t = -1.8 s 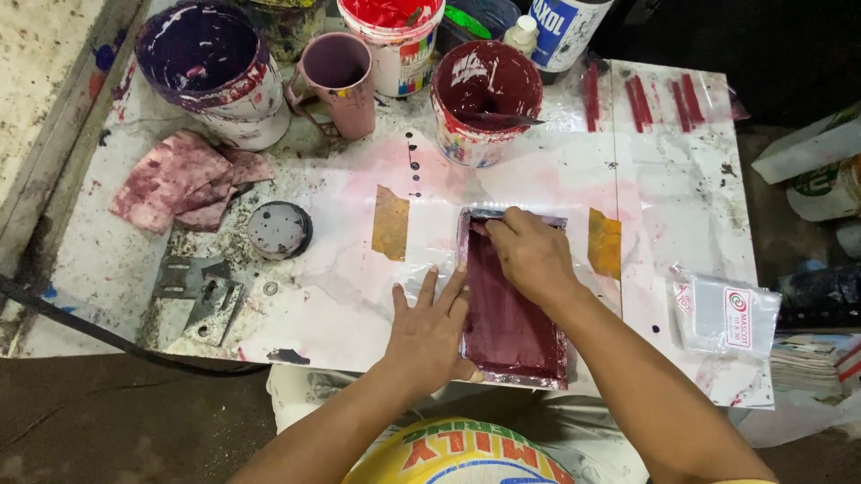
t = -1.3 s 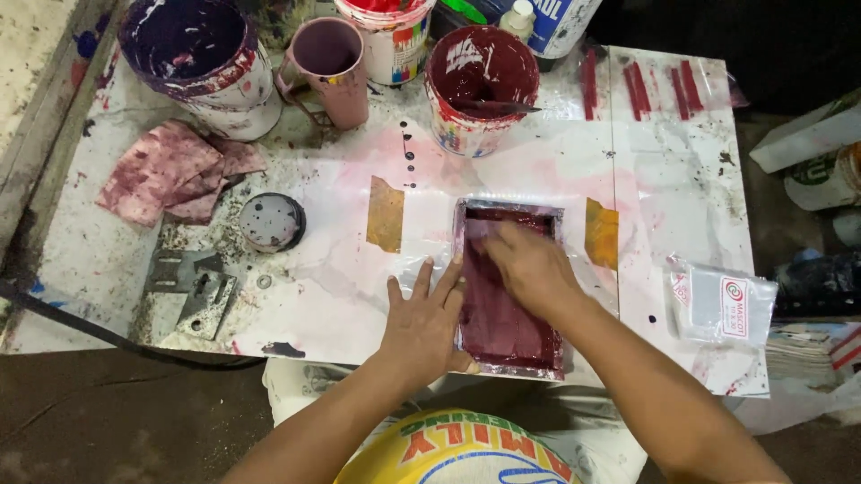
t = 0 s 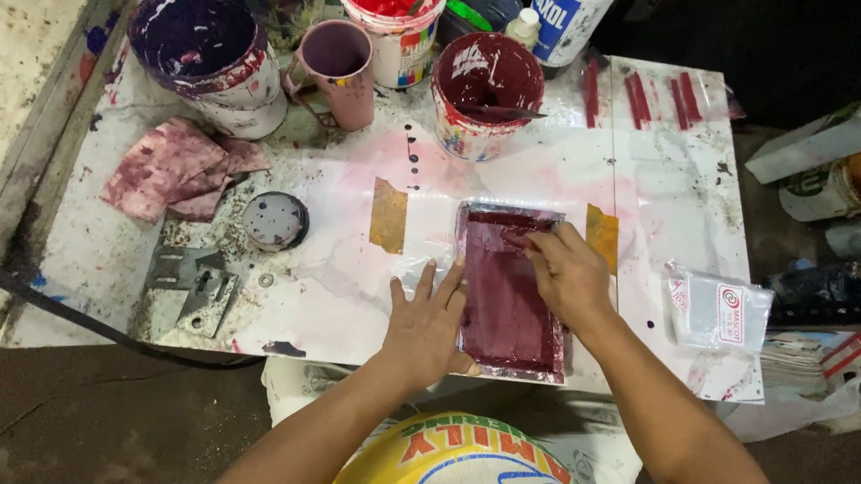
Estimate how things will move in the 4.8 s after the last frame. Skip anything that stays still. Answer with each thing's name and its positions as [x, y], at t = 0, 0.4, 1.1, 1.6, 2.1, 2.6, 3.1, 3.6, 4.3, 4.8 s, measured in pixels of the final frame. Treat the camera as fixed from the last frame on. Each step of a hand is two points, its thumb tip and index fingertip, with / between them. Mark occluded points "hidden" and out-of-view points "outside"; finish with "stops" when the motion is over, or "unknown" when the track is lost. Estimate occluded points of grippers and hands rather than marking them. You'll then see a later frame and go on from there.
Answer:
small ink-covered squeegee: [522, 242] [494, 245] [529, 325] [519, 233] [518, 242] [516, 344] [515, 239] [504, 359] [500, 241] [510, 354]
right hand: [528, 247]/[529, 240] [500, 246]/[509, 254] [540, 329]/[534, 320] [527, 239]/[524, 232] [525, 251]/[527, 248] [533, 352]/[515, 337] [522, 240]/[521, 241] [521, 363]/[509, 355] [507, 247]/[511, 250] [518, 359]/[518, 364]

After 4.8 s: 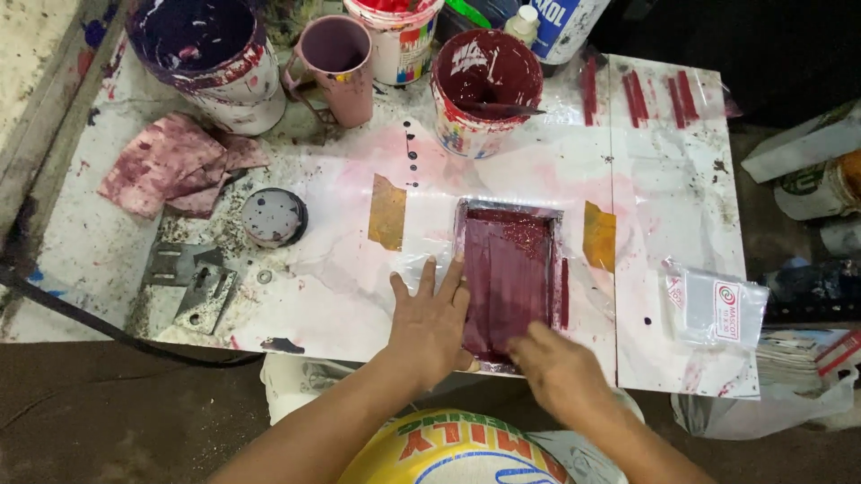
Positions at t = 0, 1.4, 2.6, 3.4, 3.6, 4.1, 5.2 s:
small ink-covered squeegee: [510, 350] [491, 241] [514, 228] [512, 230] [515, 231] [507, 235] [517, 233]
right hand: [517, 354]/[517, 360] [498, 245]/[502, 247] [518, 231]/[521, 227] [520, 234]/[522, 232] [521, 238]/[524, 235] [516, 240]/[517, 244] [522, 242]/[527, 235]

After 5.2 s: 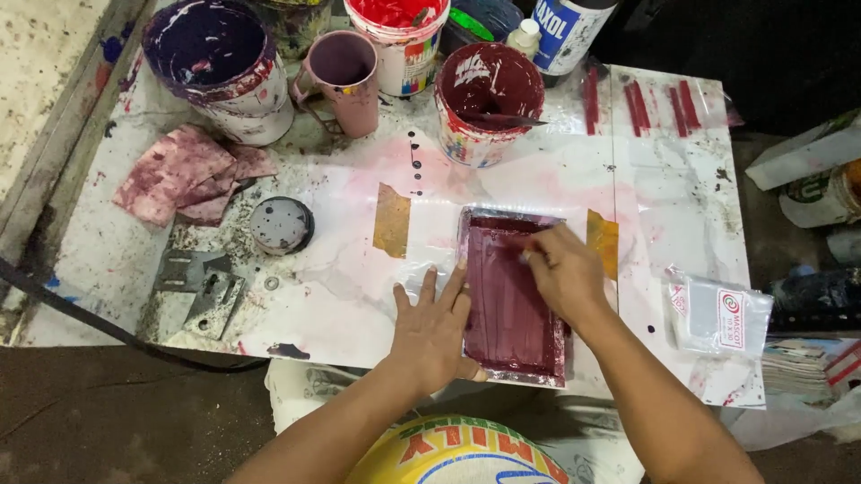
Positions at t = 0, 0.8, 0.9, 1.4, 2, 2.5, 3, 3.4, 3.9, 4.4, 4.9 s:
small ink-covered squeegee: [519, 243] [515, 241] [507, 241] [482, 225] [499, 363] [529, 249] [525, 249] [522, 250] [510, 242] [520, 353] [519, 238]
right hand: [524, 253]/[529, 246] [523, 249]/[522, 243] [514, 246]/[514, 243] [493, 224]/[498, 231] [519, 368]/[504, 362] [539, 258]/[541, 251] [533, 255]/[534, 251] [528, 259]/[530, 254] [518, 245]/[519, 245] [526, 359]/[518, 353] [524, 248]/[527, 241]

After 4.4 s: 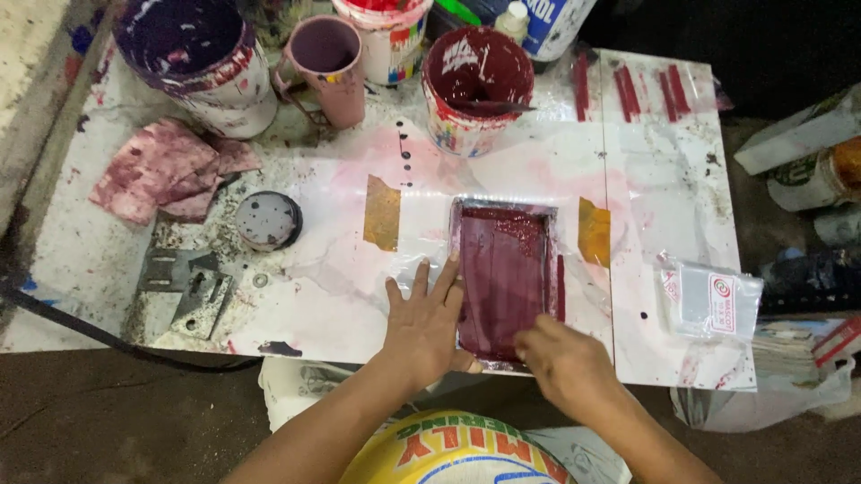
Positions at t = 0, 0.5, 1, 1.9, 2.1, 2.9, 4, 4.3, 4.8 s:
small ink-covered squeegee: [515, 342] [513, 227] [514, 231] [494, 256] [504, 350] [527, 222] [496, 225] [474, 219] [478, 332]
right hand: [522, 347]/[514, 342] [519, 237]/[521, 229] [521, 236]/[520, 232] [496, 259]/[500, 259] [512, 354]/[508, 351] [535, 228]/[538, 225] [509, 230]/[505, 227] [483, 216]/[481, 223] [500, 336]/[483, 325]

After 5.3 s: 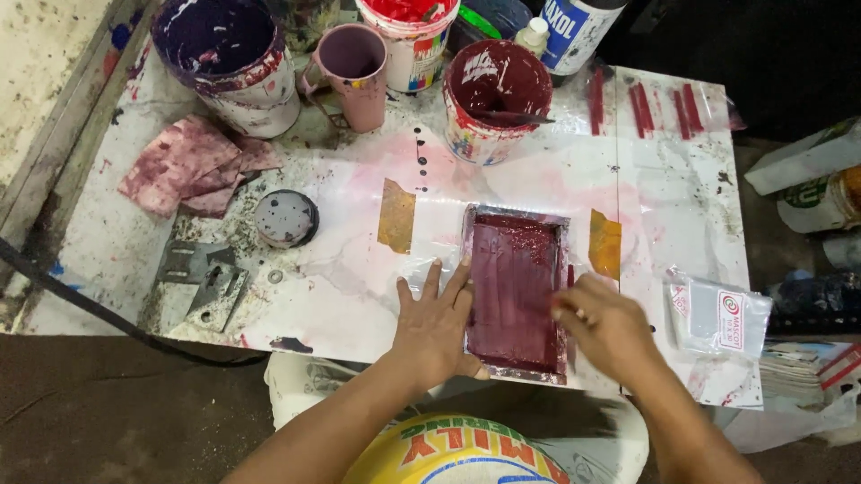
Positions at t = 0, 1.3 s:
small ink-covered squeegee: [552, 309] [492, 228]
right hand: [555, 317]/[553, 305] [501, 228]/[501, 235]

